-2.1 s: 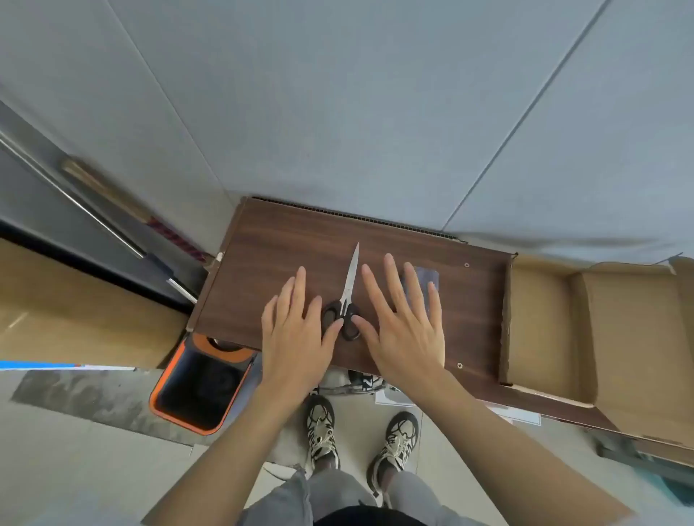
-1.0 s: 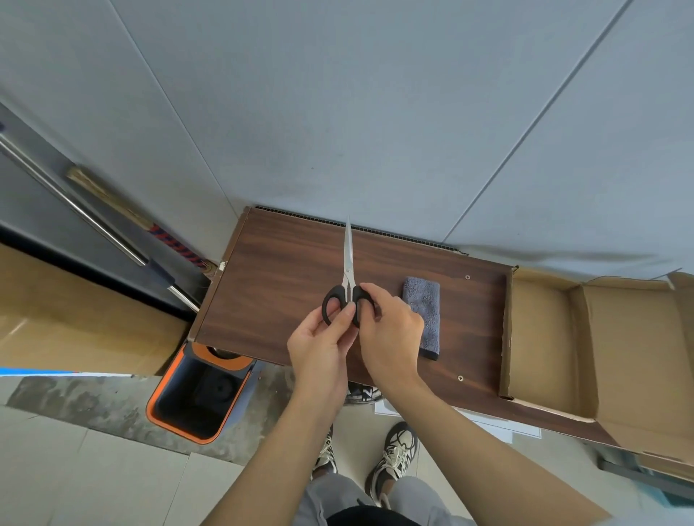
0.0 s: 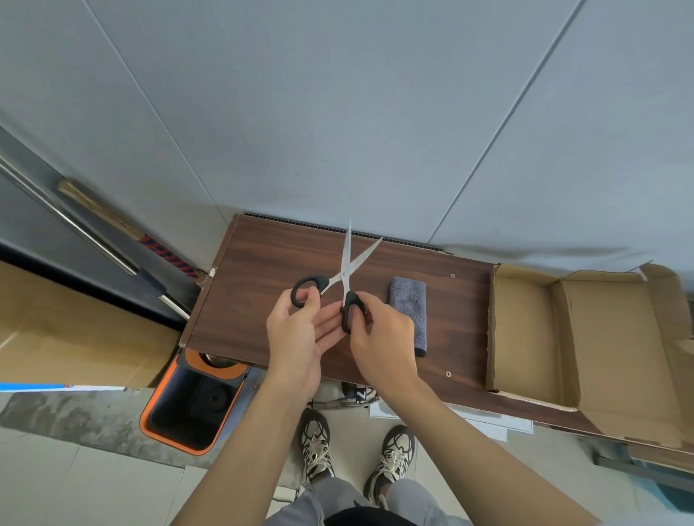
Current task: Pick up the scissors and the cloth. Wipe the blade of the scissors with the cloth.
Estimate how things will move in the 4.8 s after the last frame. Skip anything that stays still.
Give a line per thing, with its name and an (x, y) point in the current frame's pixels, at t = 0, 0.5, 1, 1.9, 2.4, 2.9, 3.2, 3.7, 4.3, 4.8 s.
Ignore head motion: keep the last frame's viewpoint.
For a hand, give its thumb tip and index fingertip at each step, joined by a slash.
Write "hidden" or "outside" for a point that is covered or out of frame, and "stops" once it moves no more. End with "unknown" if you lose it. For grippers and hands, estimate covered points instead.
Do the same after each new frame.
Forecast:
black-handled scissors: (345, 277) (345, 276) (384, 263) (406, 275) (396, 267) (405, 273) (403, 276) (393, 262) (421, 272) (434, 272)
grey cloth: (409, 314) (404, 316) (419, 261) (409, 266) (469, 257) (420, 263) (420, 265) (492, 258) (438, 262) (448, 262)
left hand: (315, 291)/(321, 291) (316, 292)/(322, 287) (361, 278)/(364, 280) (388, 281)/(383, 288) (366, 279)/(363, 284) (383, 267)/(391, 273) (376, 268)/(377, 278) (357, 267)/(362, 283) (388, 268)/(389, 286) (398, 269)/(400, 285)
right hand: (355, 305)/(348, 308) (390, 316)/(418, 310) (394, 273)/(403, 261) (403, 276)/(424, 265) (459, 258)/(469, 255) (397, 279)/(410, 265) (400, 277)/(418, 264) (471, 253)/(484, 252) (412, 262)/(421, 258) (430, 252)/(427, 257)

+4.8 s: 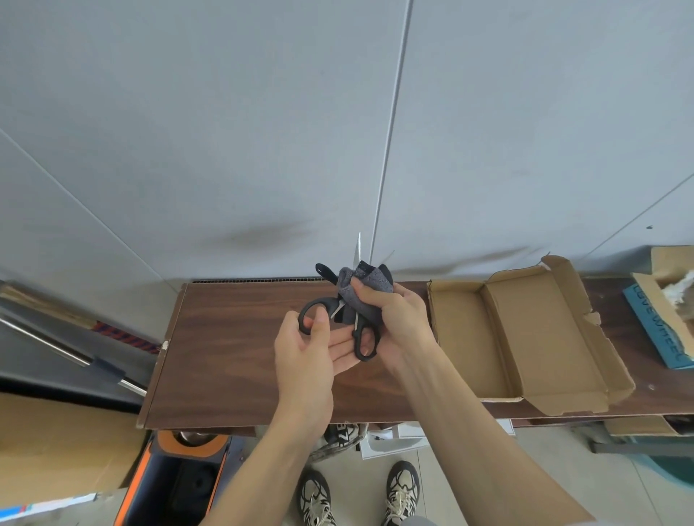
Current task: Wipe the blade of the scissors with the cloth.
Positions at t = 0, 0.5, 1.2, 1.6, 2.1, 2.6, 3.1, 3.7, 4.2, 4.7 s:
black-handled scissors: (354, 303) (355, 298) (337, 301) (346, 303) (353, 312) (333, 302) (343, 299) (344, 297) (360, 299) (370, 305)
grey cloth: (363, 292) (377, 279) (372, 294) (369, 294) (404, 282) (408, 287) (397, 284) (387, 285) (395, 283) (390, 271)
left hand: (322, 306)/(326, 320) (325, 308)/(325, 325) (305, 310)/(309, 322) (315, 310)/(315, 327) (316, 323)/(324, 333) (301, 316)/(304, 328) (313, 312)/(315, 328) (316, 313)/(317, 322) (336, 317)/(339, 332) (350, 320)/(387, 360)
right hand: (350, 285)/(354, 290) (363, 271)/(369, 272) (359, 278)/(365, 284) (344, 295)/(354, 288) (383, 276)/(393, 268) (398, 274)/(398, 270) (379, 269)/(389, 272) (370, 270)/(376, 273) (364, 277)/(371, 270) (384, 272)/(370, 259)

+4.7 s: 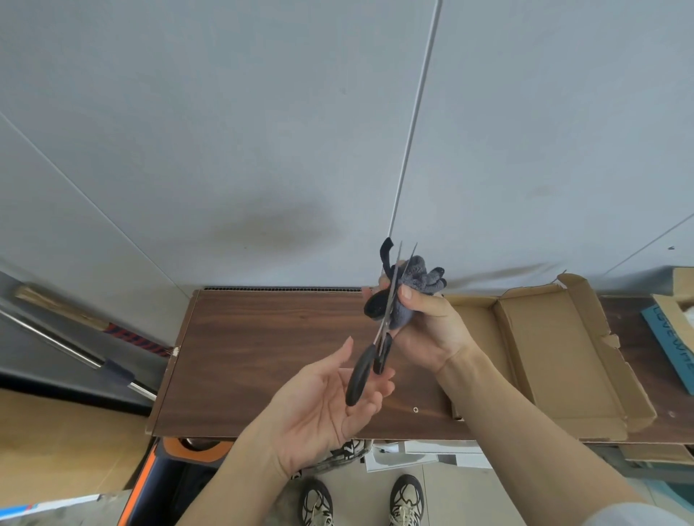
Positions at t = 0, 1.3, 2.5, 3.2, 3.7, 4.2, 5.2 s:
black-handled scissors: (385, 324) (344, 289) (339, 301) (354, 299) (356, 294) (352, 296) (371, 292)
grey cloth: (406, 291) (397, 293) (409, 300) (374, 306) (385, 299) (379, 295) (405, 279)
left hand: (363, 338)/(400, 379) (308, 296)/(307, 305) (302, 311)/(302, 317) (318, 303)/(322, 310) (317, 306)/(318, 313) (308, 301)/(318, 305) (325, 304)/(331, 311)
right hand: (400, 293)/(386, 277) (397, 291)/(387, 276) (402, 288)/(419, 289) (362, 307)/(353, 304) (371, 292)/(379, 287) (367, 289)/(359, 292) (386, 269)/(394, 265)

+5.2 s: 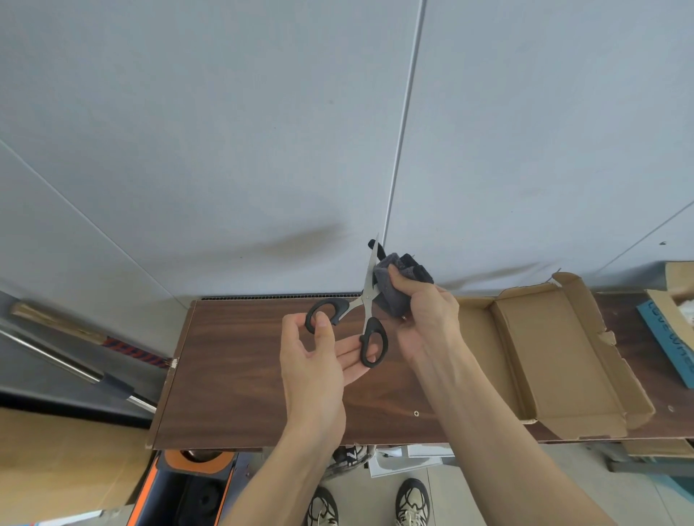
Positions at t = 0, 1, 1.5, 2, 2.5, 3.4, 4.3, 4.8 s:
black-handled scissors: (367, 298) (353, 306) (354, 314) (360, 318) (309, 338) (307, 346) (323, 348) (365, 369)
grey cloth: (400, 284) (383, 308) (373, 308) (403, 292) (401, 310) (388, 390) (401, 381) (365, 314)
left hand: (322, 311)/(327, 319) (312, 318)/(318, 329) (311, 327)/(320, 333) (316, 330)/(322, 337) (268, 350)/(272, 357) (270, 359)/(274, 360) (285, 360)/(290, 365) (321, 351)/(322, 362)
right hand: (381, 275)/(389, 270) (364, 300)/(365, 304) (353, 303)/(357, 299) (384, 281)/(394, 275) (388, 301)/(390, 298) (393, 413)/(385, 334) (389, 381)/(409, 361) (377, 321)/(370, 311)

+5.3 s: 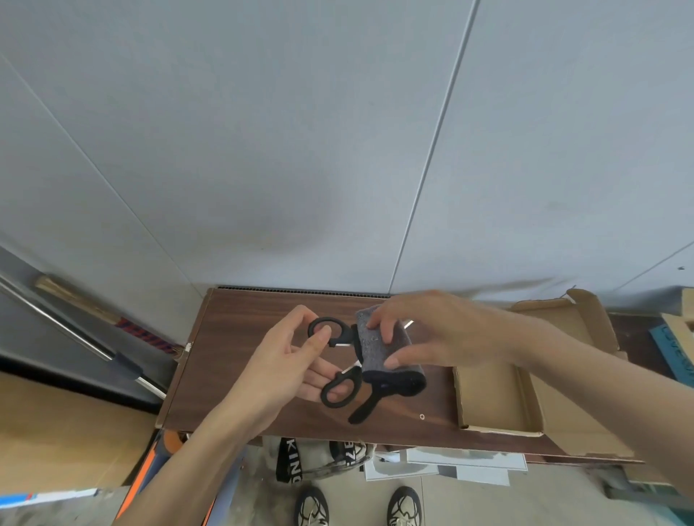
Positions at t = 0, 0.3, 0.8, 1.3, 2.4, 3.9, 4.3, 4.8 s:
black-handled scissors: (368, 354) (367, 345) (363, 339) (332, 327) (348, 339) (367, 306) (363, 306) (376, 307)
grey cloth: (387, 356) (382, 348) (388, 343) (449, 300) (399, 335) (378, 299) (363, 309) (382, 295)
left hand: (330, 326)/(326, 337) (333, 319)/(332, 325) (329, 327)/(333, 328) (297, 320)/(297, 315) (315, 342)/(312, 329) (323, 322)/(322, 330) (321, 324)/(322, 333) (333, 325)/(332, 333)
right hand: (381, 360)/(381, 343) (374, 346)/(368, 320) (389, 331)/(388, 324) (449, 286)/(454, 288) (415, 315)/(404, 320) (379, 299)/(372, 296) (361, 309)/(353, 301) (380, 296)/(377, 286)

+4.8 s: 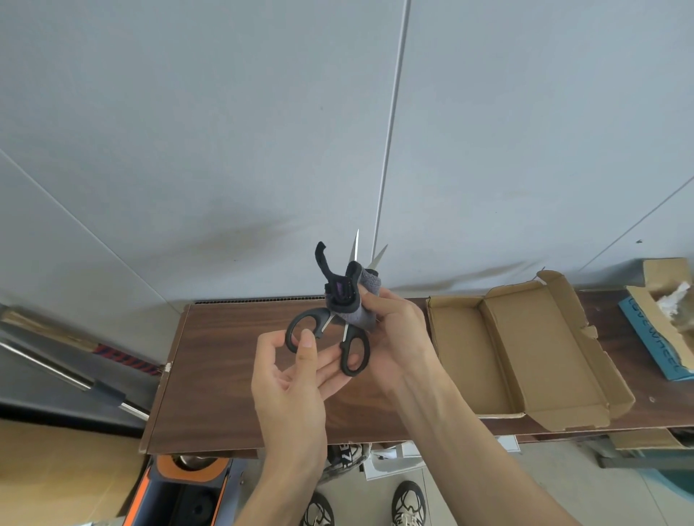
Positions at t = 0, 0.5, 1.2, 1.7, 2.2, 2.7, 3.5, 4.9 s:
black-handled scissors: (346, 308) (354, 304) (352, 307) (357, 307) (364, 303) (377, 338) (342, 324) hidden
grey cloth: (352, 295) (373, 274) (408, 283) (354, 306) (361, 300) (408, 250) (350, 326) (376, 321)
left hand: (305, 331)/(304, 339) (316, 332)/(316, 344) (341, 349)/(320, 359) (347, 351)/(330, 362) (342, 342)/(345, 326) (354, 382)/(359, 363) (284, 332)/(318, 323) unknown
right hand: (351, 297)/(346, 287) (371, 275)/(365, 262) (417, 280)/(404, 268) (355, 308)/(343, 307) (353, 305)/(351, 299) (406, 255)/(404, 242) (375, 306)/(359, 310) (376, 330)/(368, 311)

